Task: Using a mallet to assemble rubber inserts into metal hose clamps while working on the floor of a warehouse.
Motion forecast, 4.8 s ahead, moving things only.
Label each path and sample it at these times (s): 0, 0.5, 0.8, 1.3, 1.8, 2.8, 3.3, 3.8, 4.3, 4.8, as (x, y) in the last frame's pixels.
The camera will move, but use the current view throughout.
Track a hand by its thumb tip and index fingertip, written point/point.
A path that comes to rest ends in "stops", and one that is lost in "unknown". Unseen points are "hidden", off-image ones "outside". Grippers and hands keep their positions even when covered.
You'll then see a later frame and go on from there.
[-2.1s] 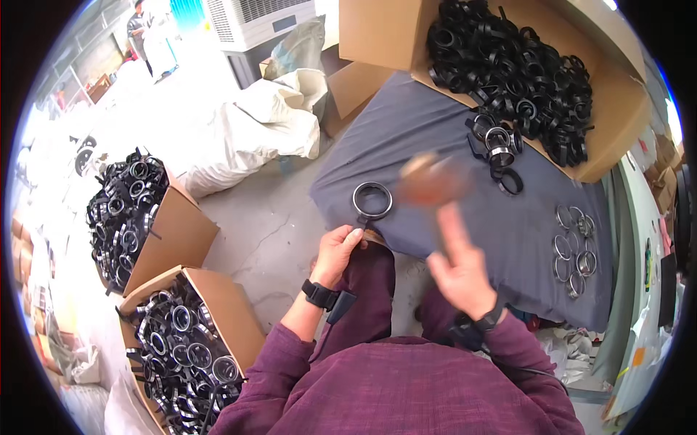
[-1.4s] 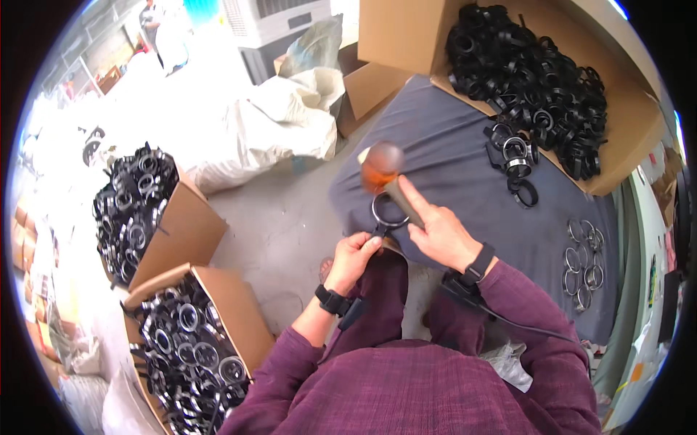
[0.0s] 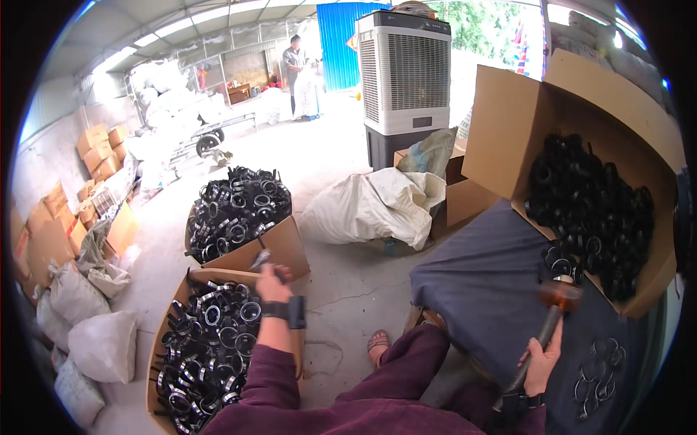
amber-headed mallet: (559, 296) (593, 341) (591, 336) (590, 334) (540, 276) (492, 295) (435, 263) (529, 254) (599, 325) (600, 353)
black clamp with metal ring: (558, 285) (558, 285) (558, 285) (547, 260) (451, 290) (449, 288) (452, 290) (394, 250) hidden hidden
left hand: (269, 263)/(273, 268) (305, 239)/(314, 235) (515, 272)/(520, 262) (525, 269)/(517, 269) (427, 308)/(428, 314) (433, 311)/(433, 318) (434, 314)/(434, 321) (401, 269)/(408, 278) (243, 267)/(240, 267) (528, 286)/(531, 274)
right hand: (534, 344)/(559, 315) (565, 365)/(587, 353) (559, 364)/(582, 350) (559, 362)/(583, 347) (528, 331)/(547, 294) (476, 349)/(499, 314) (454, 311)/(452, 273) (522, 303)/(537, 271) (573, 360)/(594, 338) (567, 379)/(592, 368)

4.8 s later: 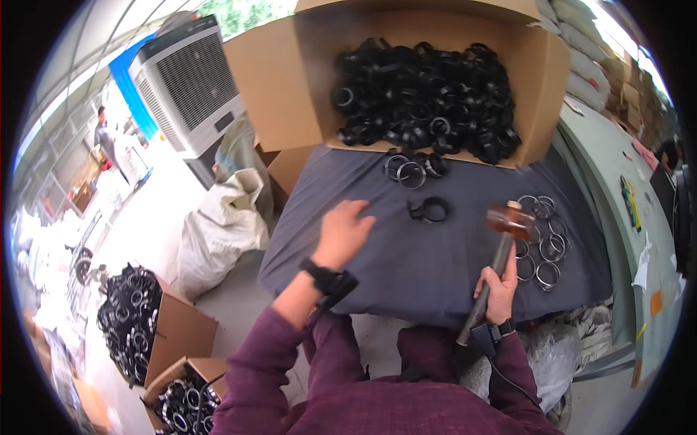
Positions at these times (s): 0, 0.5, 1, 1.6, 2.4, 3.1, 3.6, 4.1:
amber-headed mallet: (511, 223) (506, 224) (358, 216) (341, 188) (287, 271) (335, 246) (448, 214) (495, 218)
black clamp with metal ring: (433, 210) (408, 203) (318, 274) (318, 279) (326, 276) (322, 276) (154, 337) hidden
left hand: (369, 220)/(366, 206) (394, 229)/(388, 227) (308, 300)/(313, 306) (311, 309)/(317, 314) (316, 306)/(322, 311) (318, 307)/(324, 313) (161, 339)/(165, 339) (163, 303)/(165, 293)
right hand: (490, 270)/(514, 241) (486, 274)/(508, 242) (385, 280)/(382, 230) (366, 260)/(368, 206) (331, 300)/(303, 268) (359, 290)/(356, 249) (448, 266)/(461, 229) (480, 264)/(499, 236)

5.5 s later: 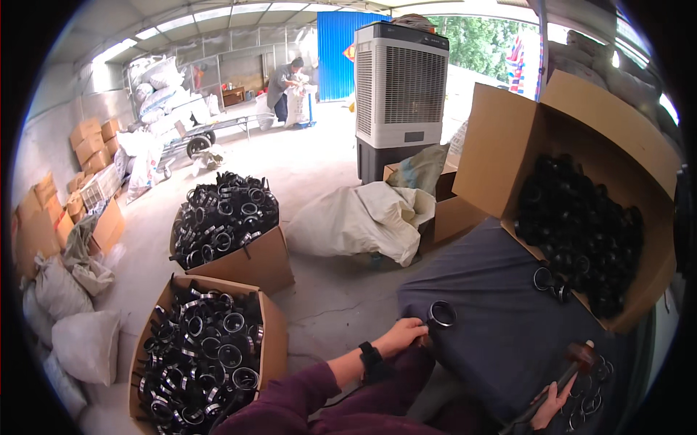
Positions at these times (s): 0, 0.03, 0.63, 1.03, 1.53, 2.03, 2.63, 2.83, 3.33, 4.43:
amber-headed mallet: (580, 358) (580, 358) (491, 291) (478, 294) (489, 310) (485, 316) (501, 319) stops
left hand: (428, 327)/(426, 336) (428, 329)/(426, 337) (423, 332)/(423, 340) (431, 340)/(430, 346) (440, 334)/(434, 344) (438, 331)/(434, 341) (438, 335)/(435, 343) (438, 334)/(435, 343) (438, 335)/(435, 344) (435, 340)/(434, 349)
right hand: (556, 383)/(576, 371) (556, 382)/(575, 370) (489, 342)/(507, 304) (476, 338)/(486, 307) (488, 349)/(498, 323) (482, 358)/(495, 330) (495, 355)/(500, 333) (496, 354)/(501, 333) (496, 354)/(501, 335) (495, 362)/(503, 338)

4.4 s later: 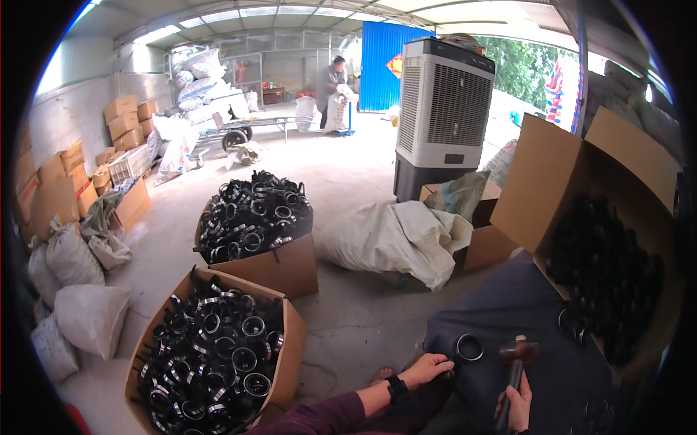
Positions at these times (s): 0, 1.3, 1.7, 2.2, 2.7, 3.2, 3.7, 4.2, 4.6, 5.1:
amber-headed mallet: (519, 351) (489, 358) (482, 310) (550, 326) (593, 385) (586, 382) (586, 381) (579, 396) (583, 393) (588, 391)
black clamp with metal ring: (469, 348) (462, 344) (464, 343) (297, 263) hidden hidden hidden hidden hidden hidden
black clamp with metal ring: (567, 319) (567, 319) (567, 319) (567, 319) (567, 319) (567, 319) (567, 319) (557, 324) (548, 328) (554, 331)
black clamp with metal ring: hidden (574, 317) (574, 317) (574, 317) (574, 317) (574, 317) (574, 317) (569, 326) (566, 332) (558, 328)
black clamp with metal ring: (579, 325) (579, 325) (579, 325) (579, 325) (579, 325) (579, 325) (579, 325) (579, 325) (573, 337) (565, 334)
left hand: (453, 365)/(450, 374) (448, 358)/(446, 366) (445, 361)/(445, 368) (306, 275)/(317, 281) (458, 325)/(470, 323) (544, 421)/(552, 419) (612, 340)/(616, 339) (563, 324)/(579, 308) (552, 328)/(569, 320) (539, 327)/(540, 323)
right hand: (508, 391)/(519, 368) (480, 401)/(506, 370) (476, 369)/(491, 330) (534, 370)/(552, 344) (565, 411)/(585, 399) (554, 414)/(577, 400) (554, 411)/(576, 399) (547, 422)/(571, 411) (551, 419)/(574, 409) (555, 419)/(579, 406)

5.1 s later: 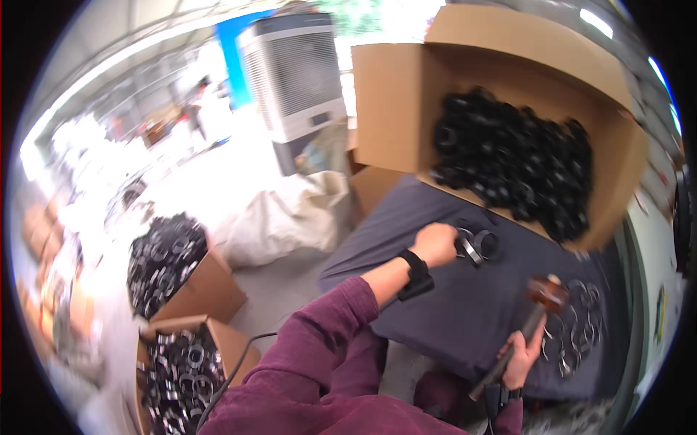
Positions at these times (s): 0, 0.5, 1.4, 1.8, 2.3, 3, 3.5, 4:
amber-headed mallet: (547, 294) (545, 288) (407, 197) (425, 228) (391, 303) (383, 257) (454, 247) (535, 292)
black clamp with metal ring: (466, 247) (387, 298) (382, 295) (381, 295) (379, 292) (386, 297) (329, 267) (155, 331)
black clamp with metal ring: (475, 240) (458, 241) stops
left hand: (447, 248)/(448, 243) (366, 315)/(358, 305) (370, 318)/(372, 326) (369, 317)/(369, 328) (371, 318)/(370, 327) (375, 317)/(374, 327) (332, 283)/(339, 297) (169, 310)/(170, 312)
right hand: (518, 336)/(545, 312) (523, 326)/(545, 303) (419, 283)/(428, 226) (426, 297)/(445, 253) (403, 351)/(403, 312) (401, 291)/(402, 253) (453, 301)/(471, 263) (523, 330)/(538, 303)

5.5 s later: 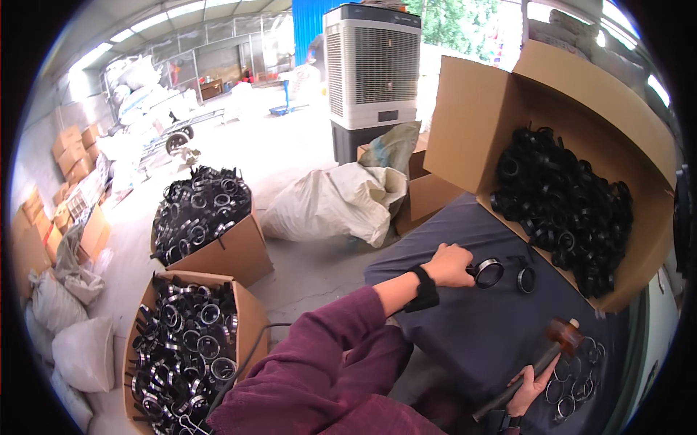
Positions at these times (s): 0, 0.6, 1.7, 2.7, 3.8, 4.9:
amber-headed mallet: (564, 336) (528, 299) (459, 293) (455, 237) (567, 329) (560, 328)
black clamp with metal ring: (488, 272) (407, 301) (413, 297) (417, 301) hidden hidden
black clamp with metal ring: (526, 279) (526, 279) (526, 279) (526, 279) (526, 279) (493, 280)
left hand: (466, 283)/(463, 270) (393, 322)/(393, 328) (403, 320)/(402, 327) (405, 324)/(402, 332) (208, 254)/(213, 255) (479, 290)/(470, 287)
right hand: (529, 370)/(558, 353) (501, 351)/(530, 318) (447, 348)/(471, 311) (456, 297)/(469, 257) (536, 353)/(559, 340) (533, 360)/(557, 346)

